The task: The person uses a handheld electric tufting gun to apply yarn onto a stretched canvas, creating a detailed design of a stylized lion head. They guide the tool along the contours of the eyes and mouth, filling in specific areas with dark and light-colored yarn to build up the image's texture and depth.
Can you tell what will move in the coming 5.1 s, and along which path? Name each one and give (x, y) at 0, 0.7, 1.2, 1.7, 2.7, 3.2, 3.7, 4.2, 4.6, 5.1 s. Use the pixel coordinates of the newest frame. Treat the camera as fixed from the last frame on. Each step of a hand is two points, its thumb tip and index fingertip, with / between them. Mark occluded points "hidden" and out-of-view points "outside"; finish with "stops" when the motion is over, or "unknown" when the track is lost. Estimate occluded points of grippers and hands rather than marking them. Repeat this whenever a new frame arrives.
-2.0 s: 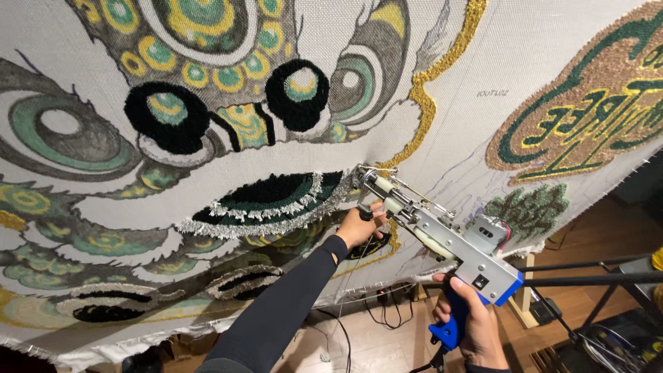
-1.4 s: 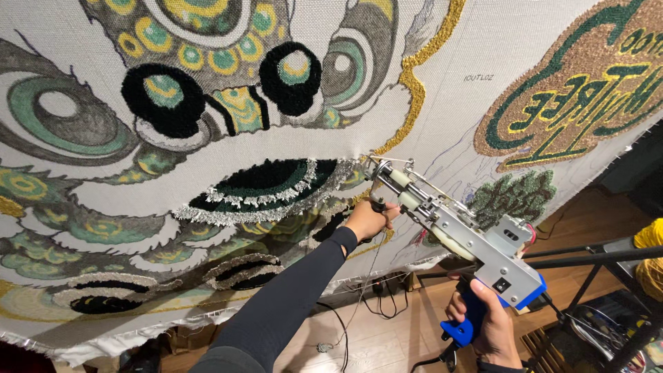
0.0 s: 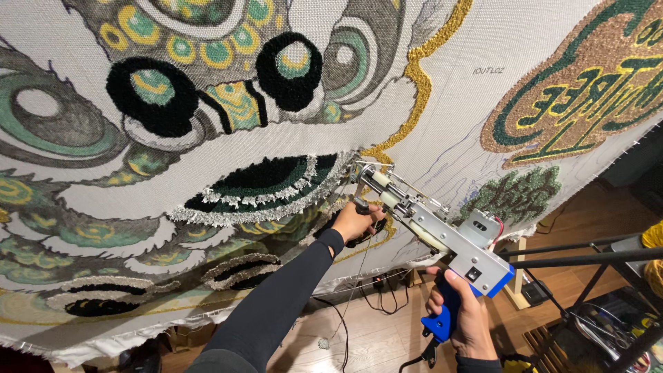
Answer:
silver and blue electric tufting gun: (445, 236) (424, 223) (419, 217) (426, 218) (488, 246) (501, 236) (574, 266) (648, 295) (528, 235) (328, 233)
left hand: (382, 214)/(378, 212) (366, 195)/(366, 193) (365, 190)/(361, 189) (367, 190)/(368, 185) (410, 214)/(411, 215) (421, 219)/(424, 218) (500, 227)/(496, 225) (556, 248)/(553, 245) (440, 224)/(443, 225) (270, 249)/(274, 262)
right hand: (450, 272)/(430, 272) (418, 253)/(411, 254) (413, 247)/(408, 255) (421, 249)/(412, 252) (516, 288)/(484, 286) (561, 280)/(503, 272) (608, 300)/(615, 239) outside (651, 279)/(565, 255) (366, 204)/(360, 205)

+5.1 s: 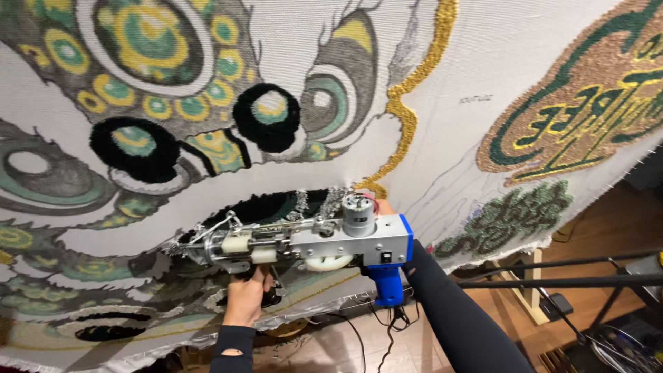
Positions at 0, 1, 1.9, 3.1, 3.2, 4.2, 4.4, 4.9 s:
silver and blue electric tufting gun: (321, 245) (333, 301) (291, 227) (352, 253) (373, 235) (424, 240) (430, 241) (480, 245)
left hand: (264, 262)/(269, 274) (275, 281)/(277, 275) (211, 257)/(214, 254) (265, 266)/(263, 266) (287, 249)/(288, 245) (336, 244)/(336, 239) (340, 244)/(340, 238) (360, 245)/(373, 234)
right hand: (357, 216)/(353, 216) (346, 226)/(346, 233) (507, 302)/(519, 301) (464, 331)/(430, 275) (438, 301)/(420, 279) (491, 285)/(463, 283) (498, 286)/(459, 288) (541, 288)/(490, 296)

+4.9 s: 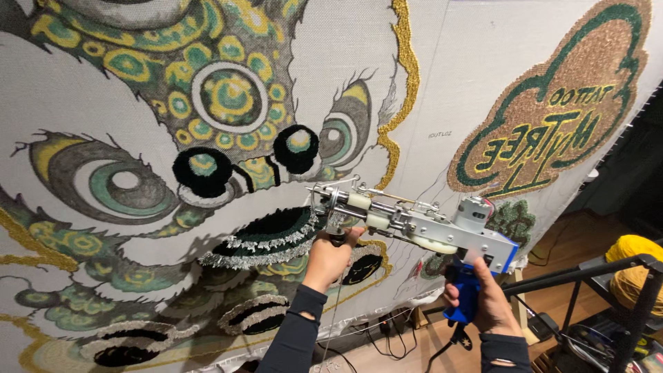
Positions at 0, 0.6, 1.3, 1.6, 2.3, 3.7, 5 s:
silver and blue electric tufting gun: (435, 232) (444, 238) (448, 243) (459, 242) (457, 246) (467, 247) (470, 222)
left hand: (351, 237)/(361, 231) (363, 240)/(366, 244) (371, 240)/(373, 238) (385, 234)/(375, 219) (384, 235)/(381, 222) (382, 243)/(383, 242) (403, 245)/(401, 238)
right hand: (479, 259)/(449, 273) (483, 267)/(453, 282) (491, 275)/(453, 286) (494, 279)/(461, 286) (501, 285)/(466, 289) (509, 278)/(466, 293) (517, 228)/(479, 233)

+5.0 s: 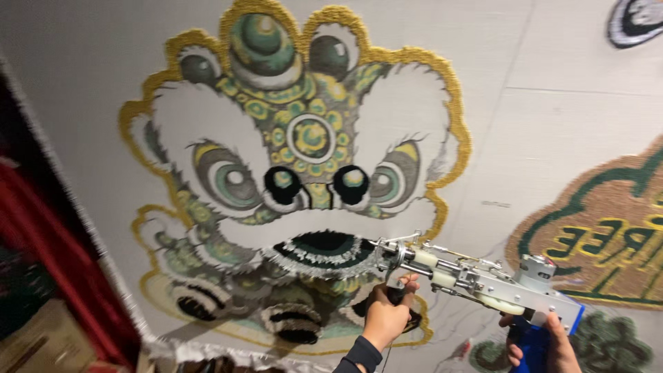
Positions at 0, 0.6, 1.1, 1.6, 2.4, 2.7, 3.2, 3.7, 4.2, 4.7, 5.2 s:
silver and blue electric tufting gun: (495, 290) (472, 279) (481, 280) (471, 283) (413, 281) (408, 282) (384, 273) (357, 271) (346, 272) stops
left hand: (414, 286)/(416, 282) (400, 283)/(396, 288) (403, 279)/(403, 279) (396, 279)/(392, 271) (339, 285)/(343, 281) (336, 283)/(339, 282) (322, 263)/(321, 264) (307, 252)/(308, 256) (302, 254)/(304, 258) stops
right hand: (555, 315)/(513, 311) (538, 302)/(492, 288) (548, 312)/(498, 316) (535, 323)/(484, 335) (466, 306)/(425, 327) (460, 312)/(420, 329) (419, 308)/(402, 308) (374, 306)/(364, 307) (355, 308)/(344, 313) (355, 313)/(343, 318) (351, 313)/(344, 315)

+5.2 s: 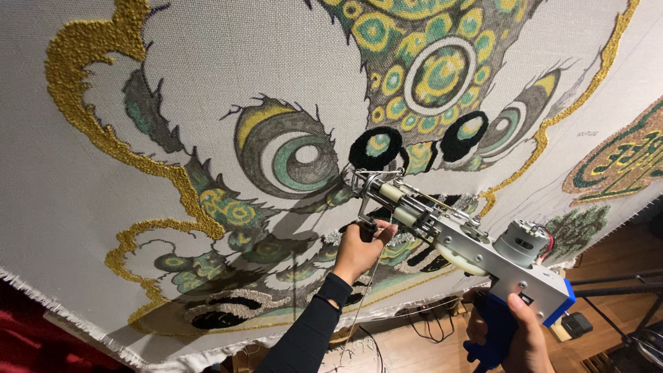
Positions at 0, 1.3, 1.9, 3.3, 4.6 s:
silver and blue electric tufting gun: (474, 250) (468, 245) (443, 229) (432, 219) (429, 220)
left hand: (395, 229)/(390, 231) (390, 224)/(385, 229) (377, 208)/(374, 210) (367, 200)/(361, 201) (366, 197)/(361, 198)
right hand: (514, 296)/(478, 293) (505, 289)/(468, 293) (468, 270)/(448, 280) (446, 257)/(420, 272) (465, 256)/(418, 267)

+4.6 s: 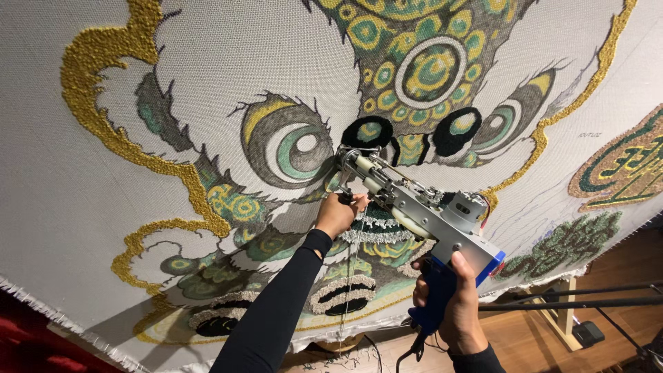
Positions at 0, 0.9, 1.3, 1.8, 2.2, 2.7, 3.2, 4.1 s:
silver and blue electric tufting gun: (427, 221) (432, 218) (435, 222) (463, 236) (474, 240) (457, 238) (454, 235) (423, 217)
left hand: (367, 200)/(362, 201) (371, 195)/(365, 199) (375, 202)/(370, 194) (389, 220)/(392, 218) (395, 225)/(395, 222) (385, 226)/(386, 226) (388, 225)/(385, 222) (369, 201)/(368, 203)
right hand: (459, 254)/(415, 265) (463, 253)/(421, 266) (466, 259)/(422, 264) (519, 277)/(466, 281) (529, 287)/(467, 285) (510, 280)/(455, 284) (503, 274)/(453, 281) (457, 258)/(424, 267)

